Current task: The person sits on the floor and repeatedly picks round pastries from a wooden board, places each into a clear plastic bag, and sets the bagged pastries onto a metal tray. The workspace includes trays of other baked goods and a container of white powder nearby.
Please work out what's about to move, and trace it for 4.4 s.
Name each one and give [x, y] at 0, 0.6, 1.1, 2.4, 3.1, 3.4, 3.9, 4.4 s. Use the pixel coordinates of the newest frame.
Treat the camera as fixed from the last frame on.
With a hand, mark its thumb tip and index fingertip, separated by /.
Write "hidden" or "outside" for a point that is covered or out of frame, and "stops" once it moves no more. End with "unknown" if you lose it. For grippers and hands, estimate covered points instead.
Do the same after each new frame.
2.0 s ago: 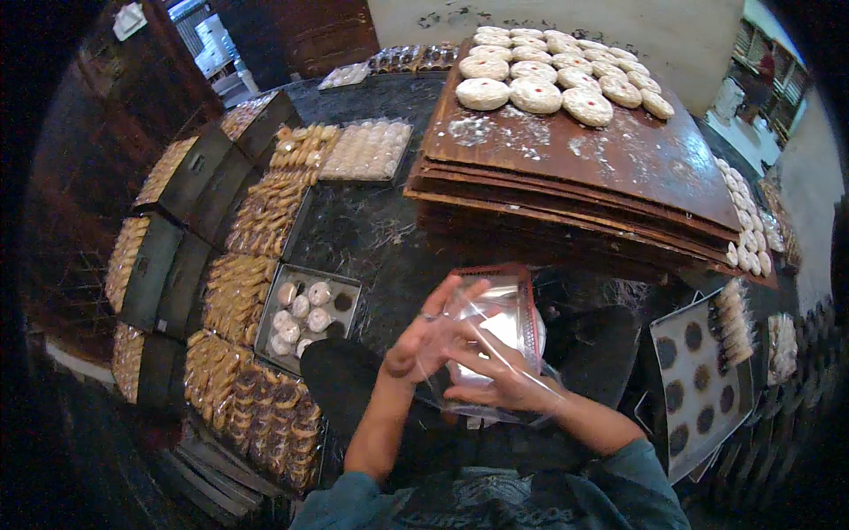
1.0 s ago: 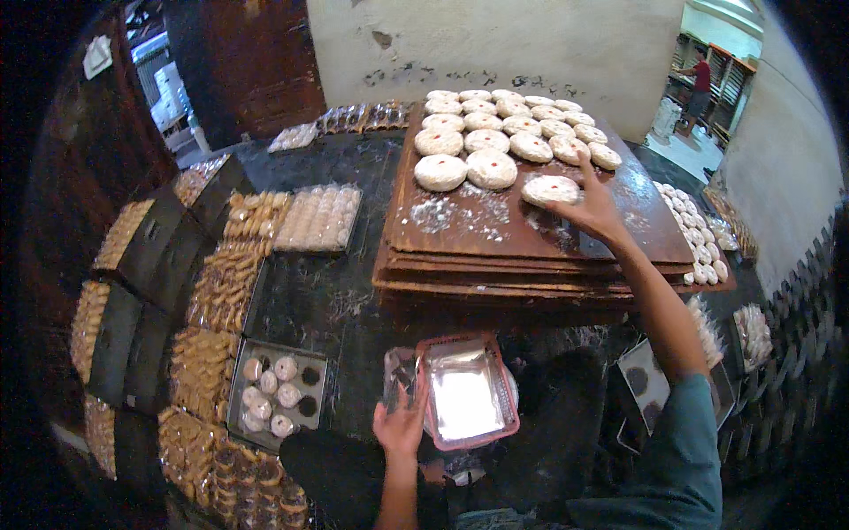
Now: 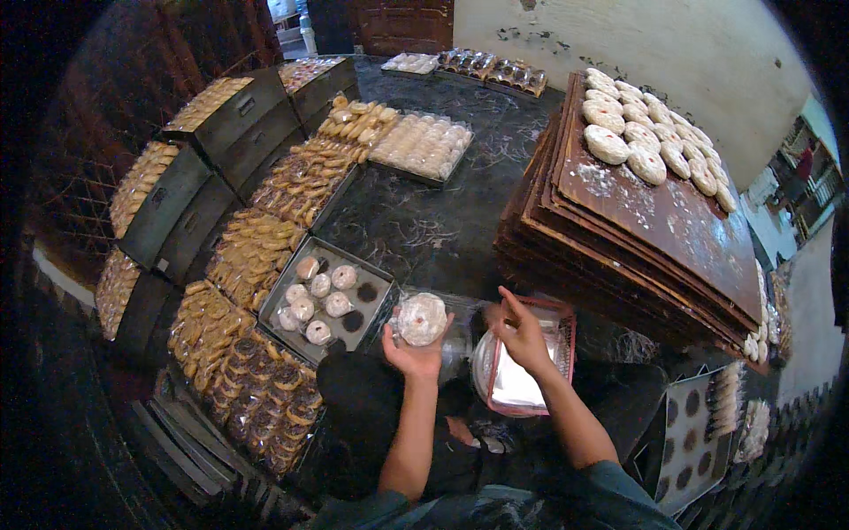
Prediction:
round powdered pastry: [422, 319] [449, 313] [484, 306] [608, 422] [613, 433] [637, 391] [599, 412] [611, 417]
clear plastic bag: [432, 330] [443, 313] [479, 311] [610, 409] [615, 423] [633, 389] [599, 412] [612, 417]
left hand: [385, 326]/[403, 304] [411, 318]/[435, 298] [448, 317]/[458, 293] [583, 383]/[584, 382] [602, 396]/[600, 387] [598, 402]/[588, 405] [561, 396]/[557, 405] [573, 403]/[575, 410]
right hand: [483, 327]/[499, 282] [517, 344]/[510, 311] [480, 388]/[479, 376] [630, 390]/[623, 396] [629, 414]/[627, 406] [632, 422]/[627, 421] [614, 428]/[616, 425] [641, 436]/[620, 415]

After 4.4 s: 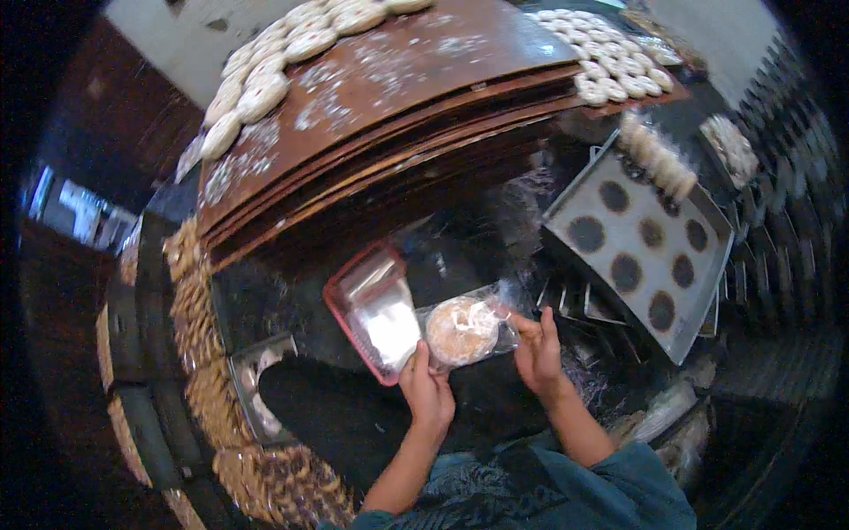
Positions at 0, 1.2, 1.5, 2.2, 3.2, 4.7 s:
round powdered pastry: [462, 331] [693, 193] [686, 193] stops
round powdered pastry: [261, 97] [261, 97] [261, 97] [261, 97] [261, 97] [228, 318]
clear plastic bag: [466, 329] [696, 190] [688, 192] stops
clear plastic bag: hidden hidden [383, 306] [403, 306] [344, 393] [304, 340]
left hand: [421, 343]/[431, 347] [364, 353]/[372, 350] [399, 358]/[406, 353] [394, 369]/[393, 360] [282, 411]/[276, 334] [281, 372]/[285, 347]
right hand: [536, 313]/[492, 308] [692, 190]/[710, 198] [468, 276]/[454, 243] [395, 311]/[394, 304] [366, 426]/[325, 409] [242, 336]/[216, 246]

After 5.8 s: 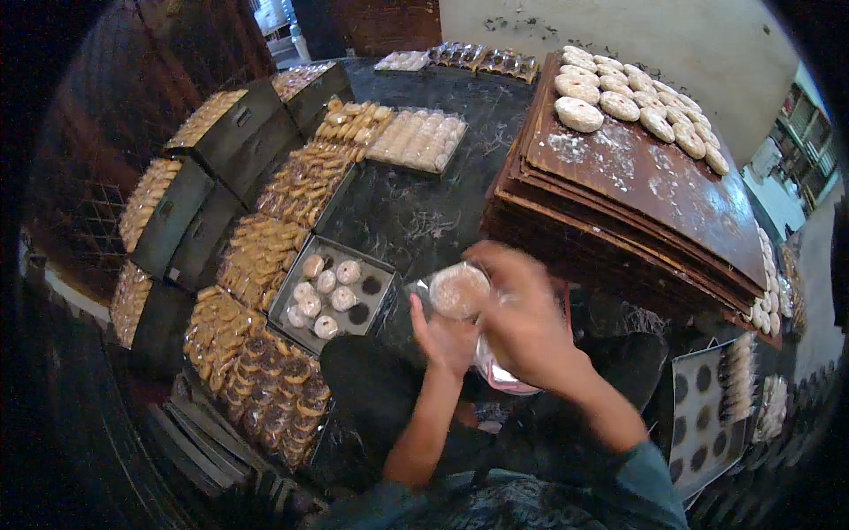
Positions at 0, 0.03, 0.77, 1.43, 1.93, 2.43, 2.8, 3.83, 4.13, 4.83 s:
round powdered pastry: [459, 291] [451, 293] [466, 297] [490, 318] [584, 409] [596, 410] [599, 380] [659, 407] [730, 450] [743, 408]
clear plastic bag: [451, 294] [444, 295] [464, 301] [483, 322] [593, 393] [604, 398] [601, 379] [656, 407] [731, 450] [744, 408]
left hand: [409, 299]/[450, 278] [408, 299]/[449, 275] [441, 298]/[467, 282] [432, 308]/[482, 303] [573, 369]/[573, 360] [592, 370]/[592, 363] [579, 375]/[569, 370] [608, 381]/[606, 386] [496, 329]/[499, 333] [483, 362]/[482, 361]
right hand: [491, 317]/[478, 295] [508, 319]/[503, 295] [471, 375]/[473, 366] [508, 341]/[510, 322] [628, 385]/[622, 386] [635, 387]/[630, 382] [618, 406]/[614, 411] [682, 422]/[678, 403] [740, 444]/[738, 446] [742, 394]/[748, 401]

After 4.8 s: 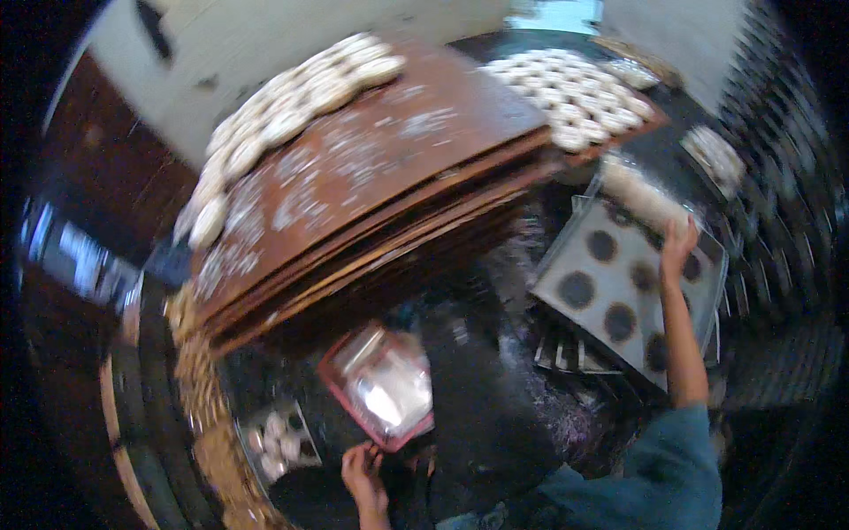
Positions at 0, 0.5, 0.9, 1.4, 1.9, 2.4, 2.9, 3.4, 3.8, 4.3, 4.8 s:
round powdered pastry: [208, 221] [208, 221] [208, 221] [208, 221] [208, 221] [208, 221] [208, 226] [242, 429] [269, 434] [280, 427] [262, 420]
clear plastic bag: [386, 384] [393, 381] [400, 374] [282, 423] [333, 474] [283, 444] [289, 425] [291, 412] [271, 429] [264, 445] [258, 429]
left hand: [359, 450]/[361, 446] [407, 438]/[406, 432] [402, 441]/[402, 434] [344, 440]/[362, 428] [272, 488]/[275, 412] [267, 459]/[271, 436] [283, 448]/[289, 423] [274, 444]/[281, 416] [263, 463]/[265, 426] [267, 451]/[278, 417] [254, 450]/[258, 412]
right hand: [667, 220]/[683, 215] [387, 373]/[385, 356] [392, 374]/[389, 370] [334, 433]/[309, 421] [364, 492]/[329, 477] [314, 431]/[302, 414] [222, 237]/[225, 166] [263, 434]/[229, 372] [295, 422]/[272, 376] [274, 455]/[257, 453] [320, 466]/[305, 459]

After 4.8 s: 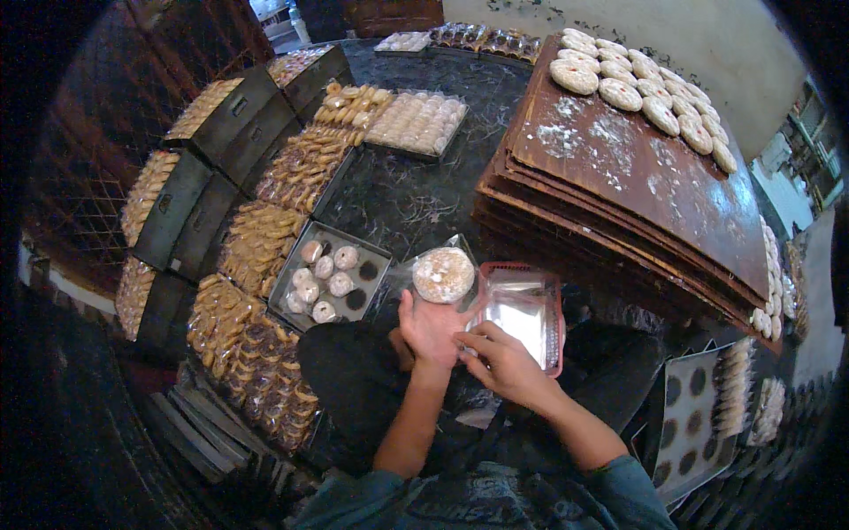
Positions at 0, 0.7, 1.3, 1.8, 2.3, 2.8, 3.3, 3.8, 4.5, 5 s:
round powdered pastry: [443, 274] [397, 276] [399, 296] [547, 355] [597, 417] [620, 417] [608, 394] [602, 401] [721, 447] [728, 440]
clear plastic bag: [444, 281] [384, 290] [395, 315] [554, 349] [619, 403] [640, 409] [617, 396] [611, 404] [724, 449] [730, 438]
left hand: [401, 290]/[435, 261] [376, 293]/[400, 266] [371, 300]/[405, 278] [478, 332]/[499, 325] [562, 373]/[563, 360] [580, 384]/[581, 373] [557, 371]/[548, 378] [548, 374]/[542, 384] [530, 345]/[533, 341] [520, 349]/[524, 357]
right hand: [470, 358]/[463, 342] [425, 359]/[418, 341] [467, 354]/[465, 349] [555, 355]/[555, 351] [611, 398]/[611, 398] [624, 400]/[619, 396] [604, 409]/[599, 417] [596, 412]/[607, 390] [709, 455]/[712, 447] [727, 431]/[727, 442]

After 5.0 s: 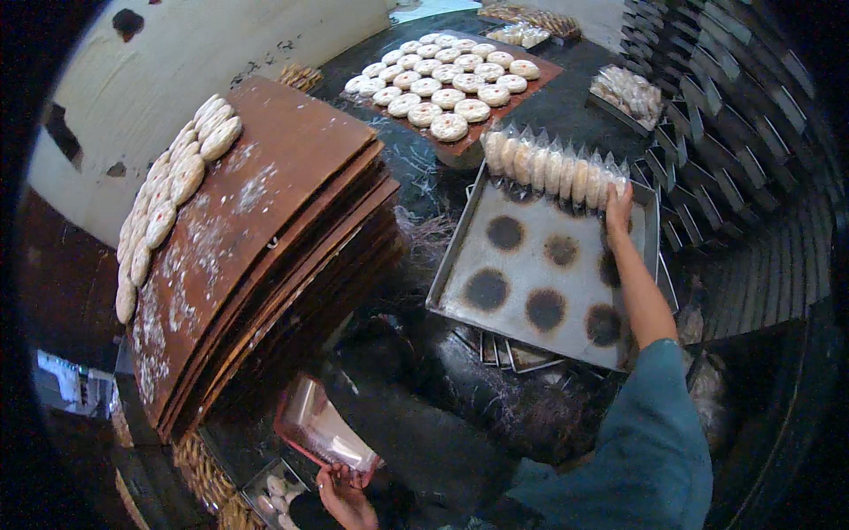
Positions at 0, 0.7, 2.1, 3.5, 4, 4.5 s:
round powdered pastry: [618, 192] [614, 212] stops
round powdered pastry: [222, 138] [222, 138] [222, 138] [209, 210] [264, 493] [282, 500]
clear plastic bag: [618, 188] [615, 211] stops
clear plastic bag: [325, 427] [325, 427] [326, 529] [300, 470] [288, 497] [277, 502]
left hand: [320, 473]/[334, 469] [358, 497]/[363, 490] outside/[260, 484] [290, 490]/[289, 462] [282, 517]/[274, 487] outside/[270, 501]
right hand: [609, 182]/[626, 181] [333, 443]/[322, 428] [374, 528]/outside [204, 233]/[204, 150] [272, 509]/[228, 461] [284, 481]/[273, 466]

